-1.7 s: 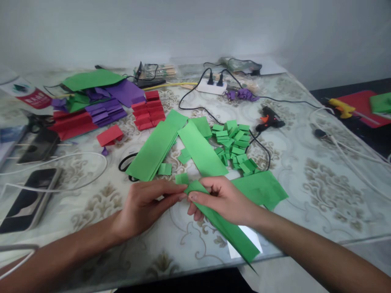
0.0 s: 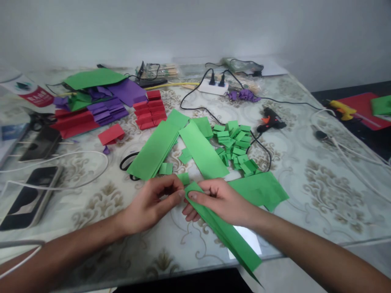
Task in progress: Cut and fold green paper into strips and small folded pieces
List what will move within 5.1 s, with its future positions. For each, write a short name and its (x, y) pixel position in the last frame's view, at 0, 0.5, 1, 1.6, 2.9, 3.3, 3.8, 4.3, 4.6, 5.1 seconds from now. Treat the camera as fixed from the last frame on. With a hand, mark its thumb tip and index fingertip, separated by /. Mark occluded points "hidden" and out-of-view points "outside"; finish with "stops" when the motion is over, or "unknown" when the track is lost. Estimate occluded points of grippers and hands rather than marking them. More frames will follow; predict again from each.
long creased green paper strip: (222, 228) (217, 219) (208, 207) (200, 199) (194, 196) (189, 191) (180, 184) (173, 179) (173, 179) (166, 173)
left hand: (186, 191)/(180, 201) (186, 185)/(180, 197) (177, 170)/(170, 185) (187, 182)/(182, 196) (186, 187)/(173, 202) (184, 184)/(173, 201) (183, 183)/(172, 199) (182, 184)/(168, 198) (186, 185)/(172, 202) (185, 184)/(171, 198)

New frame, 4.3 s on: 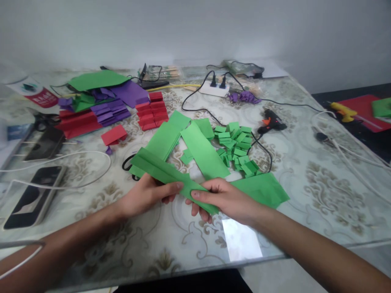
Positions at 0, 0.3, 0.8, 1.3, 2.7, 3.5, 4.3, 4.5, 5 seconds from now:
long creased green paper strip: (175, 179) (175, 179) (168, 174) (166, 170) (157, 167) (157, 164) (155, 164) stops
left hand: (184, 185)/(170, 198) (187, 185)/(174, 202) (187, 184)/(173, 198) (184, 180)/(169, 195) (186, 187)/(171, 197) (189, 188)/(179, 200) (188, 186)/(178, 198) stops
right hand: (190, 192)/(191, 207) (186, 194)/(189, 209) (191, 188)/(192, 205) (190, 189)/(194, 204) (188, 190)/(196, 204) (188, 193)/(190, 201) (189, 197)/(194, 205) (189, 197)/(195, 205) (190, 194)/(199, 202)

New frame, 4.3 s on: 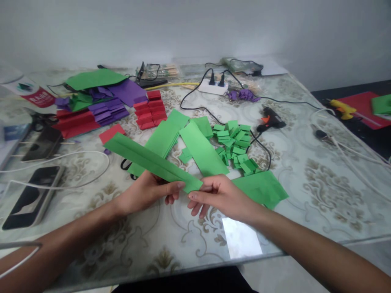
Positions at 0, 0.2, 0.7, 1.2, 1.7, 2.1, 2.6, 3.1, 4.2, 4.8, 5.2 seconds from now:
long creased green paper strip: (153, 163) (153, 163) (151, 163) (150, 165) (146, 164) (146, 165) (150, 166) (150, 166) (176, 177) (180, 177) (194, 204)
left hand: (187, 185)/(177, 197) (186, 184)/(177, 196) (185, 182)/(178, 194) (187, 188)/(181, 197) (184, 185)/(178, 195) (186, 187)/(179, 197) (188, 190)/(181, 197) (189, 190)/(183, 198) (182, 179)/(171, 193) (161, 153)/(153, 163) (179, 175)/(169, 184)
right hand: (188, 196)/(193, 204) (187, 195)/(194, 203) (189, 193)/(198, 200) (185, 198)/(194, 201) (186, 201)/(195, 202) (186, 194)/(191, 203) (187, 191)/(192, 198) (186, 195)/(190, 198) (184, 193)/(198, 204) (188, 190)/(194, 203) (184, 196)/(208, 201)

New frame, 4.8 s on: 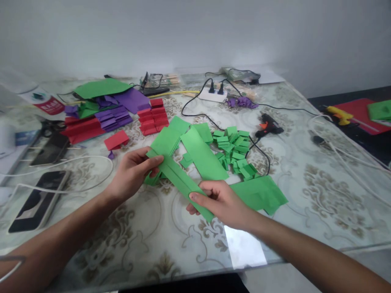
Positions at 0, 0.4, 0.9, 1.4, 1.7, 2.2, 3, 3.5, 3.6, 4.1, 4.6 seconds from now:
long creased green paper strip: (181, 181) (194, 208) (199, 214) (198, 212) (200, 212) (204, 220) (179, 184) (178, 181) (186, 192) (162, 168) (168, 172)
left hand: (163, 158)/(156, 167) (180, 179)/(171, 188) (171, 167)/(170, 175) (181, 185)/(173, 192) (174, 175)/(170, 181) (179, 184)/(175, 190) (177, 178)/(173, 187) (178, 179)/(175, 184) (185, 190)/(181, 196) (162, 164)/(157, 168) (168, 171)/(165, 176)
right hand: (189, 194)/(194, 207) (185, 200)/(209, 205) (186, 201)/(211, 204) (186, 201)/(210, 205) (186, 201)/(210, 205) (185, 202)/(207, 207) (186, 198)/(207, 205) (187, 199)/(201, 206) (188, 200)/(202, 206) (191, 200)/(199, 207) (191, 199)/(197, 208)

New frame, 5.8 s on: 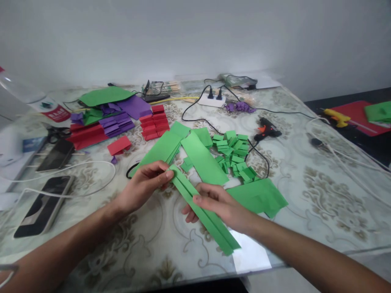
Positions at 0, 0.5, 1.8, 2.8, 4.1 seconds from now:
long creased green paper strip: (202, 208) (204, 239) (171, 241) (162, 223) (162, 229)
left hand: (173, 174)/(170, 180) (181, 189)/(185, 182) (186, 191)/(180, 202) (191, 200)/(181, 207) (189, 194)/(187, 206)
right hand: (192, 195)/(194, 203) (190, 206)/(191, 196) (190, 193)/(196, 193) (195, 195)/(195, 192) (191, 200)/(192, 193)

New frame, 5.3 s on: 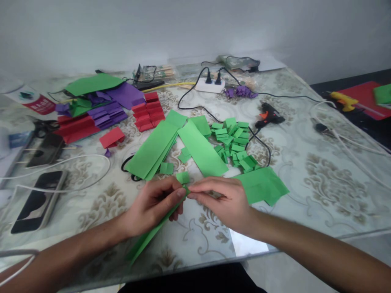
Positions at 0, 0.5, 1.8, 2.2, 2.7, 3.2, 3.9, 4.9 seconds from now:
long creased green paper strip: (158, 225) (155, 230) (155, 234) (158, 228) (157, 232) (166, 216) (189, 186) (168, 215)
left hand: (186, 191)/(180, 206) (185, 193)/(181, 209) (184, 191)/(182, 205) (187, 191)/(183, 198) (189, 195)/(183, 204) (187, 191)/(184, 202) (184, 192)/(191, 186) (188, 191)/(188, 198)
right hand: (189, 195)/(186, 192) (189, 198)/(187, 195) (185, 201)/(189, 200) (188, 194)/(192, 194) (186, 190)/(189, 191) (193, 179)/(196, 179) (191, 183)/(193, 179) (188, 191)/(189, 185)

